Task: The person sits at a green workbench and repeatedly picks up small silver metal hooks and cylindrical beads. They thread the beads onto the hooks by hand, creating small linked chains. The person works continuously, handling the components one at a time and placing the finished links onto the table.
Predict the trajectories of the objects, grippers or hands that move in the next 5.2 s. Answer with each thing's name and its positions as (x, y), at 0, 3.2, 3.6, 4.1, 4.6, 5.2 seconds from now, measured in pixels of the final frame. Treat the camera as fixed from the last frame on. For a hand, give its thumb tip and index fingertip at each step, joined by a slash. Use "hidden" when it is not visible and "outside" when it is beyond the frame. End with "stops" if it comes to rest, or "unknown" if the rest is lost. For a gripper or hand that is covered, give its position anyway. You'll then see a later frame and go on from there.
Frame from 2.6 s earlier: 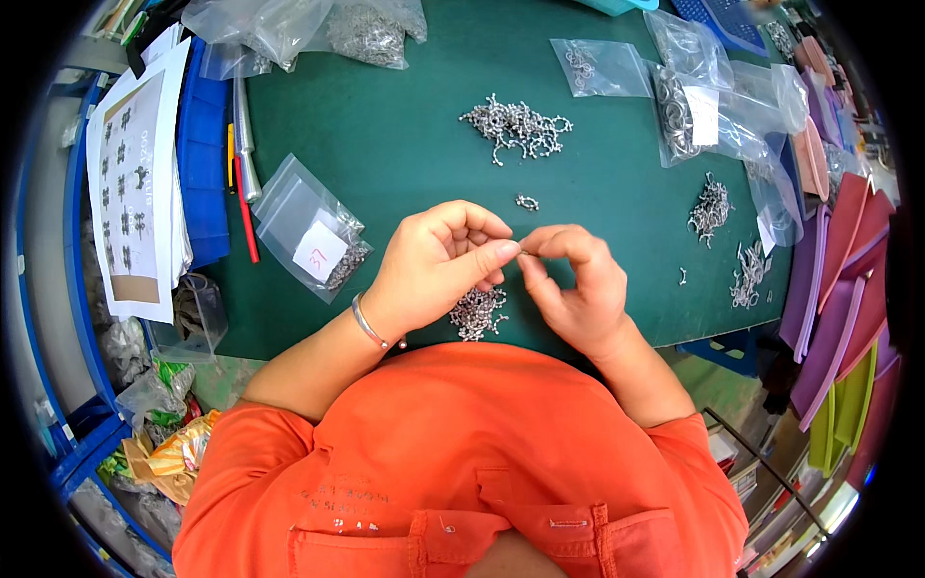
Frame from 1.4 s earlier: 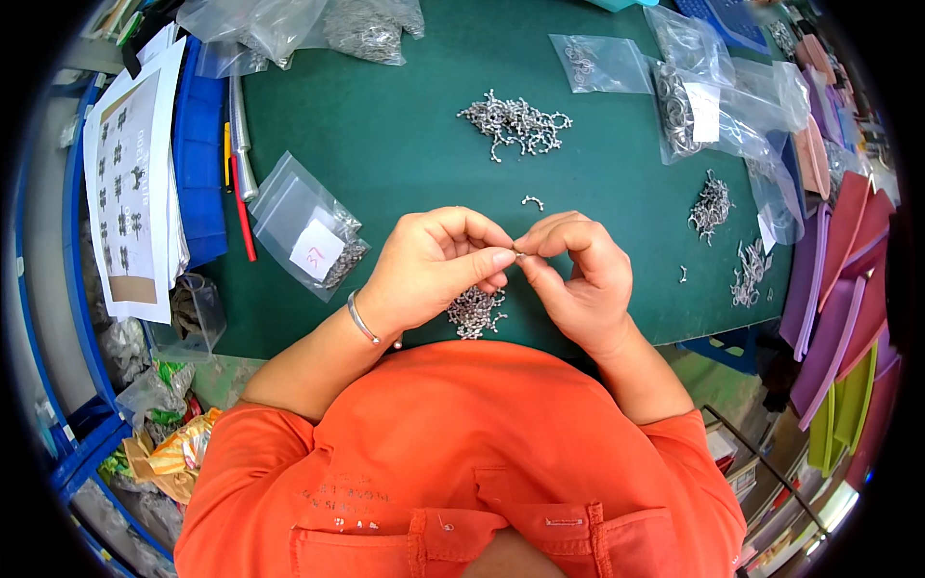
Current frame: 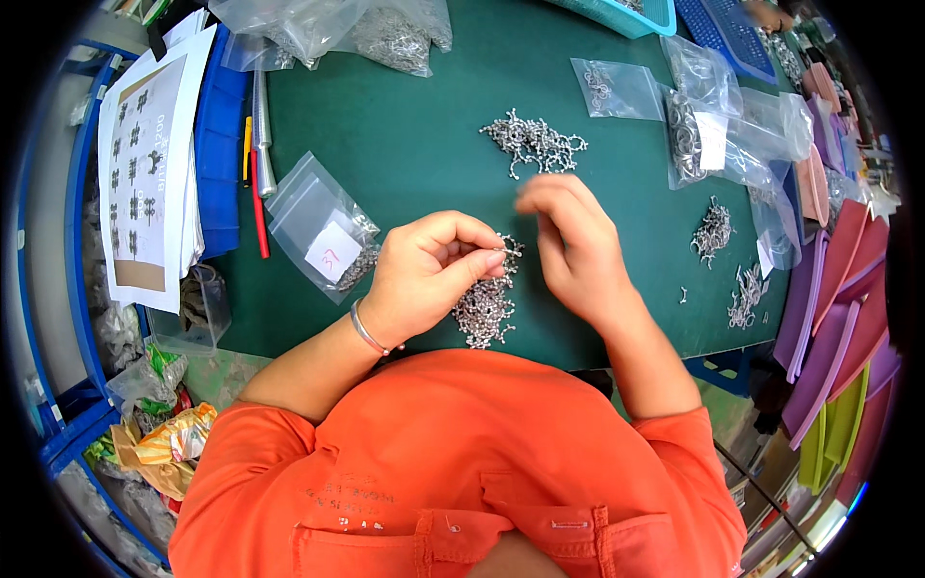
small curved silver metal link: hidden (532, 215) (525, 264) (502, 248) hidden hidden
left hand: (494, 258)/(496, 248) (168, 558)/(209, 563) (510, 257)/(510, 241) (491, 256)/(493, 235) (490, 250)/(494, 244) (470, 235)/(469, 211)
right hand: (545, 226)/(524, 204) (535, 222)/(541, 219) (527, 268)/(544, 262) (556, 212)/(555, 205) (552, 212)/(549, 209) (623, 48)/(608, 37)

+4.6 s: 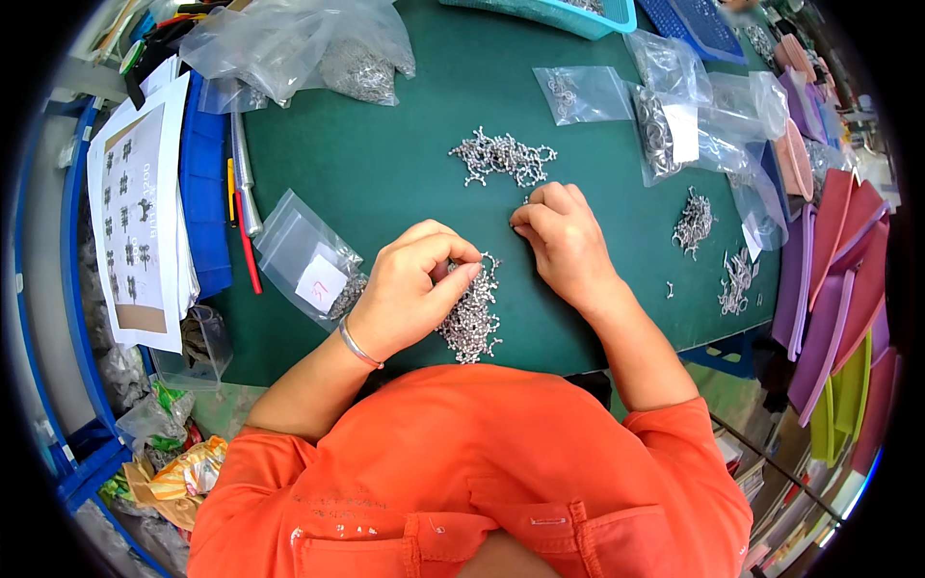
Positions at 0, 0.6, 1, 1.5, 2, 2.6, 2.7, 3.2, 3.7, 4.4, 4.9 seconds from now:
small curved silver metal link: hidden (539, 208) (539, 208) (517, 213) (525, 243) (525, 243) (524, 244) (508, 254) (475, 264) hidden hidden
small curved silver metal link: hidden hidden hidden hidden (502, 228) (487, 257) (479, 255) hidden hidden hidden hidden
small curved silver metal link: hidden hidden hidden hidden hidden hidden hidden hidden (504, 208) (499, 261) (483, 269)
left hand: (469, 268)/(472, 262) (448, 255)/(445, 232) (487, 205)/(495, 175) (486, 222)/(490, 204) (490, 228)/(483, 203) (471, 263)/(472, 259) (463, 268)/(465, 263) (483, 263)/(489, 258) (466, 265)/(462, 234) (476, 289)/(472, 275) (472, 274)/(465, 244)
right hand: (528, 223)/(524, 220) (582, 51)/(565, 42) (551, 205)/(548, 197) (526, 224)/(532, 218) (536, 226)/(534, 220) (551, 231)/(544, 219) (543, 238)/(537, 227) (521, 258)/(529, 254) (517, 214)/(508, 204) (508, 263)/(514, 249) (541, 225)/(541, 212)

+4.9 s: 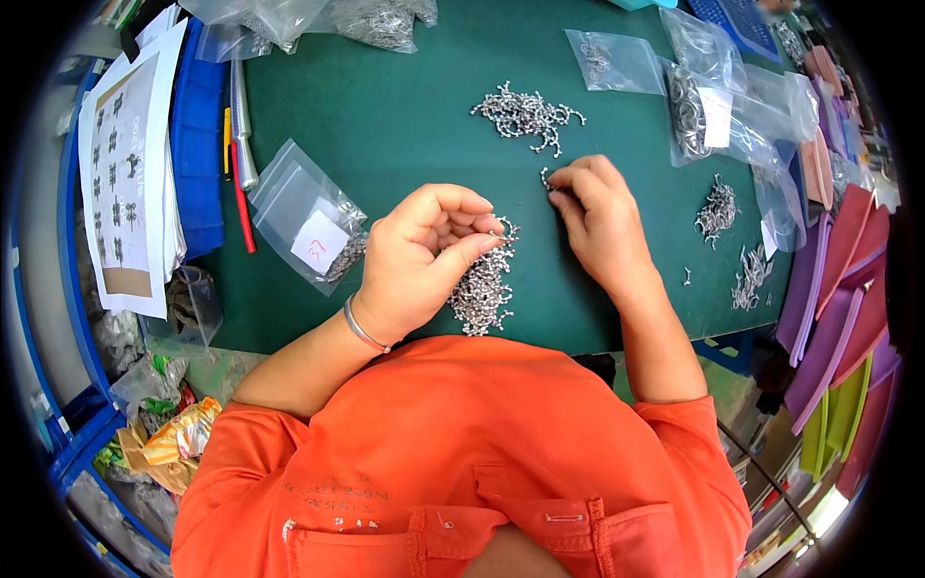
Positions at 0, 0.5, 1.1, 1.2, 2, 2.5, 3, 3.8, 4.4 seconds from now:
small curved silver metal link: hidden (553, 211) (517, 234) (519, 236) (510, 230) (513, 240) hidden hidden hidden
left hand: (487, 240)/(482, 207) (471, 248)/(479, 240) (505, 233)/(501, 208) (506, 236)/(501, 208) (496, 243)/(495, 228) (497, 251)/(499, 236) (490, 243)/(492, 233) (485, 229)/(490, 214) (480, 244)/(488, 231)
right hand: (561, 194)/(563, 180) (565, 204)/(568, 198) (559, 213)/(561, 199) (561, 210)/(563, 199) (545, 233)/(537, 217) (529, 249)/(528, 236) (558, 182)/(555, 172) (541, 160)/(519, 150) (570, 194)/(567, 178)

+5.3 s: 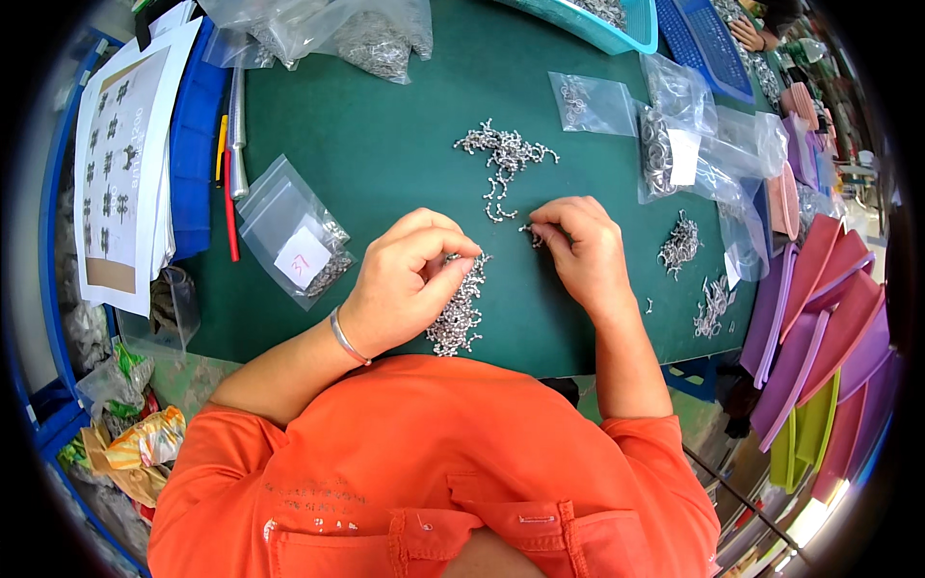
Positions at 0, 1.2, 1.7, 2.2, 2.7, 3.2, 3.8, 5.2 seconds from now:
small curved silver metal link: (529, 231) (493, 270) (489, 259) (492, 260) (487, 265) (490, 271) (476, 263) hidden
left hand: (461, 261)/(471, 255) (475, 270)/(480, 240) (478, 274)/(479, 252) (477, 266)/(476, 253) (470, 251)/(475, 259) (473, 255)/(479, 258) (462, 264)/(468, 248) (463, 268)/(460, 253)
right hand: (543, 225)/(539, 218) (532, 239)/(536, 231) (507, 266)/(515, 259) (528, 243)/(530, 223) (493, 274)/(499, 267) (493, 278)/(507, 266) (557, 232)/(558, 224) (507, 229)/(507, 217)

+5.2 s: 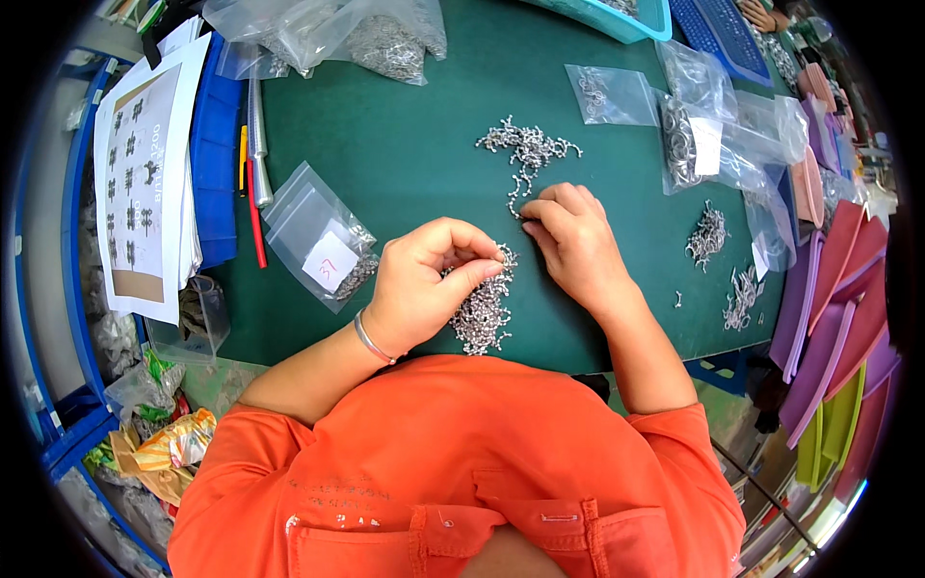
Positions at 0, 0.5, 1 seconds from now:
small curved silver metal link: (519, 217) (540, 231) (503, 248)
right hand: (534, 226)/(533, 214) (551, 231)/(556, 226) (532, 225)/(535, 220)

